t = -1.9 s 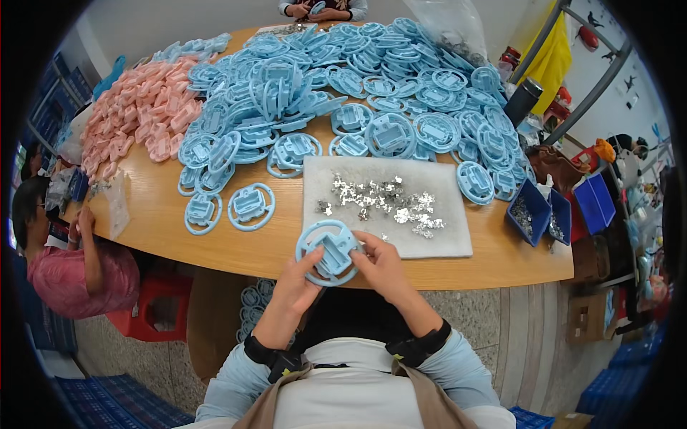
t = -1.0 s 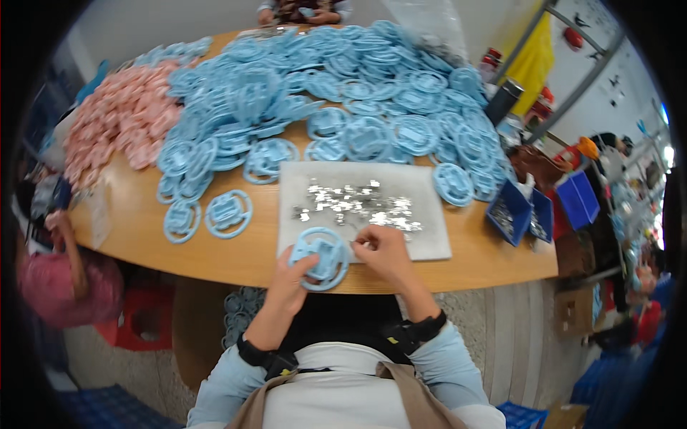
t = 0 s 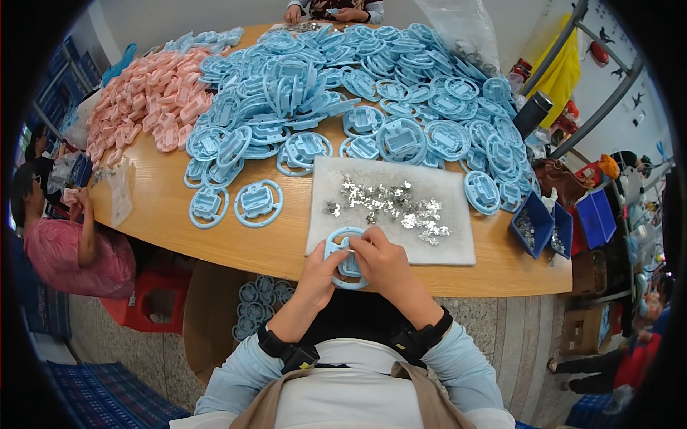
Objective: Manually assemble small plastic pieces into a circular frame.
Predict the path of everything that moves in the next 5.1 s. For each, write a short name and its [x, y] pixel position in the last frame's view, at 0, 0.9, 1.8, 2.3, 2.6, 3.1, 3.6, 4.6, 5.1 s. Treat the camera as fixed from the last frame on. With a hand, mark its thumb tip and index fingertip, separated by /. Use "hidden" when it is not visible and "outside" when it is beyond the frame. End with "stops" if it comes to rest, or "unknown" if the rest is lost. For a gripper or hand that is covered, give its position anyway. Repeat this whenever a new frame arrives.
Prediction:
light blue plastic ring frame: [348, 257] [350, 257] [350, 254] [348, 254] [343, 247] [333, 239] [363, 250] [346, 297] [329, 267]
small thin screwdriver: [352, 247] [408, 227] hidden hidden hidden [586, 343] hidden hidden [408, 234]
left hand: [344, 247]/[344, 240] [341, 247]/[342, 238] [343, 246]/[344, 238] [342, 250]/[341, 239] [331, 235]/[334, 224] [320, 222]/[328, 217] [347, 232]/[359, 226] [344, 285]/[350, 278] [318, 257]/[325, 249]
right hand: [356, 253]/[352, 240] [405, 233]/[403, 220] [365, 270]/[359, 246] [354, 271]/[354, 246] [362, 258]/[361, 244] [587, 327]/[562, 305] [404, 258]/[405, 238] [369, 280]/[358, 266] [395, 237]/[394, 230]

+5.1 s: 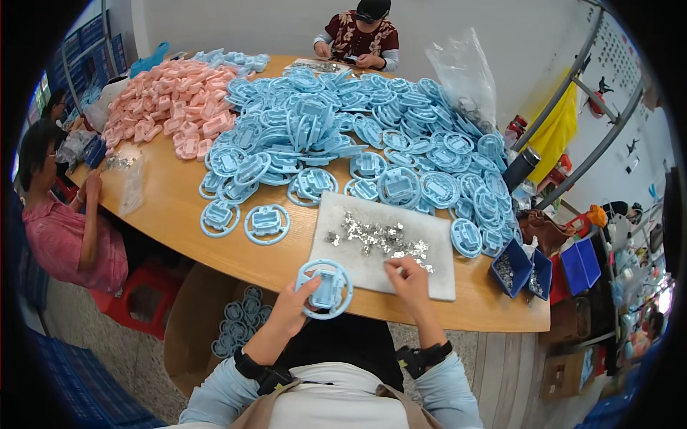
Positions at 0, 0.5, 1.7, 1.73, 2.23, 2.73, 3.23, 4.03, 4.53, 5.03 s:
light blue plastic ring frame: [324, 289] [318, 279] [323, 283] [323, 284] [343, 288] [332, 282] [243, 239] [355, 283] [354, 280] [352, 286]
small thin screwdriver: [397, 268] [407, 249] [381, 266] [382, 269] [383, 269] [376, 271] [399, 268] [389, 273] [387, 262] [361, 281]
left hand: [316, 277]/[322, 272] [313, 269]/[316, 265] [319, 272]/[318, 262] [319, 273]/[318, 262] [345, 280]/[347, 272] [326, 271]/[325, 265] [236, 222]/[237, 215] [362, 278]/[364, 271] [353, 271]/[354, 258] [350, 274]/[348, 253]
right hand: [385, 269]/[385, 264] [400, 253]/[399, 251] [383, 270]/[380, 263] [382, 271]/[378, 264] [389, 271]/[390, 265] [370, 270]/[370, 265] [383, 265]/[383, 262] [372, 271]/[373, 267] [372, 277]/[373, 268] [362, 286]/[363, 270]

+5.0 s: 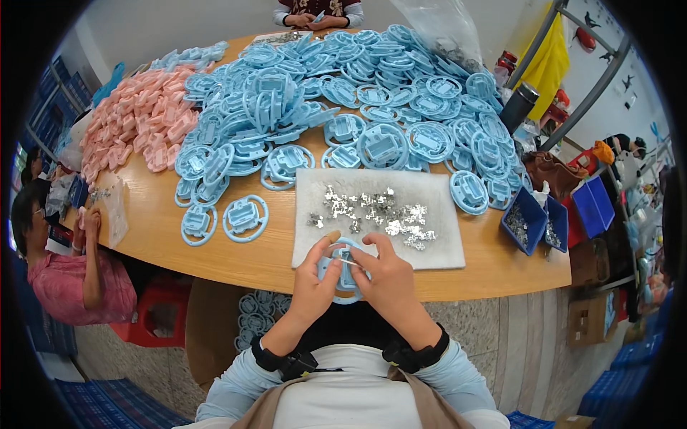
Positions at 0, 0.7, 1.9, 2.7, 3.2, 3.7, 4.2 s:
light blue plastic ring frame: [199, 223] [199, 223] [199, 223] [297, 269] [321, 268] [323, 265] [306, 259]
small thin screwdriver: [353, 264] [357, 279] [325, 290] [367, 228] [335, 207] [338, 228] [374, 238]
left hand: [339, 260]/[334, 235] [335, 264]/[334, 243] [209, 271]/[191, 258] [297, 285]/[285, 245] [327, 287]/[314, 249] [329, 282]/[318, 245] [311, 276]/[300, 239]
right hand: [356, 269]/[353, 252] [352, 275]/[356, 253] [311, 301]/[307, 286] [362, 232]/[360, 227] [344, 211]/[339, 208] [348, 225]/[350, 221] [370, 243]/[366, 236]

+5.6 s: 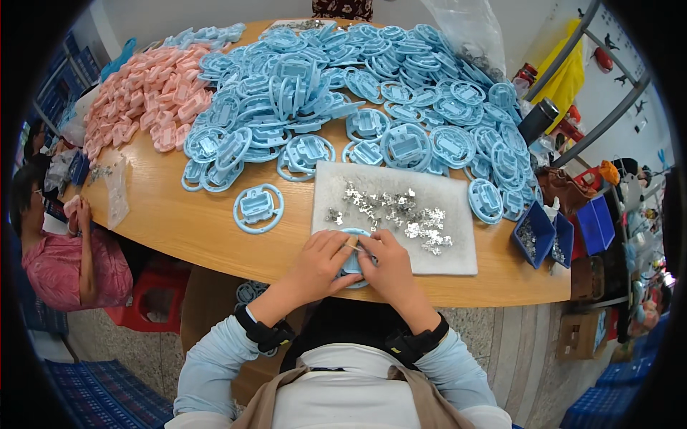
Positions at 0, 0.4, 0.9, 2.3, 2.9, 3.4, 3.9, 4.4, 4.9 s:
light blue plastic ring frame: [352, 258] [352, 257] [358, 253] [359, 254] [341, 284] [343, 261] [345, 260] [347, 261] [335, 264]
small thin screwdriver: [360, 250] [364, 236] [364, 249] hidden [372, 265] [391, 244] [431, 244] [368, 234] [365, 240]
left hand: [355, 275]/[353, 242] [357, 273]/[352, 234] [365, 265]/[355, 235] [365, 263]/[355, 231] [336, 277]/[340, 274] [333, 263]/[336, 250] [326, 302]/[331, 305] [349, 281]/[341, 230] [337, 283]/[327, 239]
right hand: [362, 251]/[361, 240] [363, 242]/[364, 230] [377, 270]/[370, 248] [378, 254]/[388, 232] [351, 280]/[358, 253] [387, 248]/[385, 235] [430, 248]/[429, 244] [378, 236]/[381, 234] [377, 247]/[372, 239]

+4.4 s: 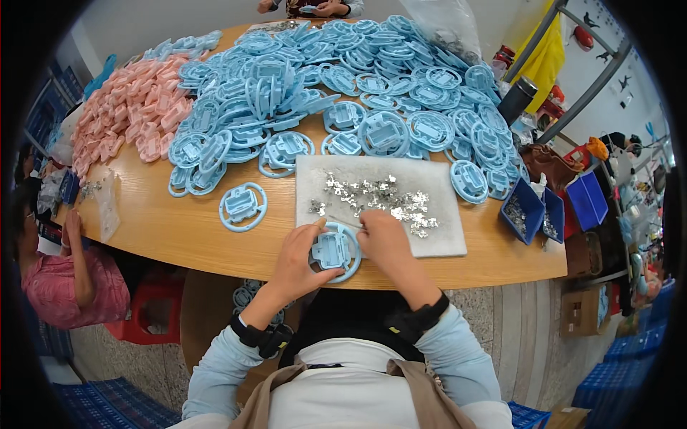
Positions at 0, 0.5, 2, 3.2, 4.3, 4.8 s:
light blue plastic ring frame: [333, 252] [321, 256] [341, 252] [343, 247] [348, 282] [329, 247]
small thin screwdriver: [352, 224] [350, 230] [345, 252] hidden hidden [387, 239]
left hand: [337, 272]/[323, 221] [325, 275]/[311, 231] [340, 270]/[334, 235] [339, 261]/[335, 229] [338, 273]/[343, 268] [328, 230]/[329, 231]
right hand: [362, 225]/[365, 223] [362, 235]/[357, 229] [345, 256]/[344, 230] [350, 265]/[343, 242] [374, 278]/[369, 255] [388, 243]/[385, 235]

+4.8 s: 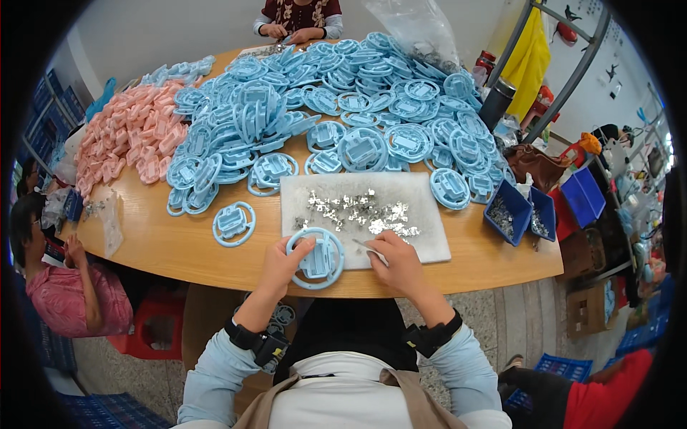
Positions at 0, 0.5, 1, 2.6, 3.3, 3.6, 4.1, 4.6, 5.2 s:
light blue plastic ring frame: [315, 258] [313, 256] [330, 257] [316, 272] [253, 316] hidden hidden hidden hidden
light blue plastic ring frame: [233, 223] [233, 223] [233, 223] [233, 223] [233, 223] [241, 235] [244, 301] [305, 271] [319, 253]
small thin screwdriver: [369, 249] [373, 239] [359, 234] [349, 243] [334, 232] [328, 228] [318, 221] [343, 221] [367, 242]
left hand: [312, 242]/[314, 244] [320, 264]/[309, 233] [340, 262]/[334, 237] [315, 277]/[305, 252] [235, 311]/[244, 305] [215, 313]/[217, 309] [235, 300]/[240, 297] [300, 269]/[303, 265] [322, 273]/[315, 226]
right hand: [370, 253]/[367, 245] [368, 243]/[368, 238] [354, 243]/[355, 240] [323, 263]/[325, 240] [250, 302]/[246, 281] [251, 272]/[256, 263] [324, 226]/[316, 220] [342, 235]/[345, 234] [368, 247]/[368, 243]

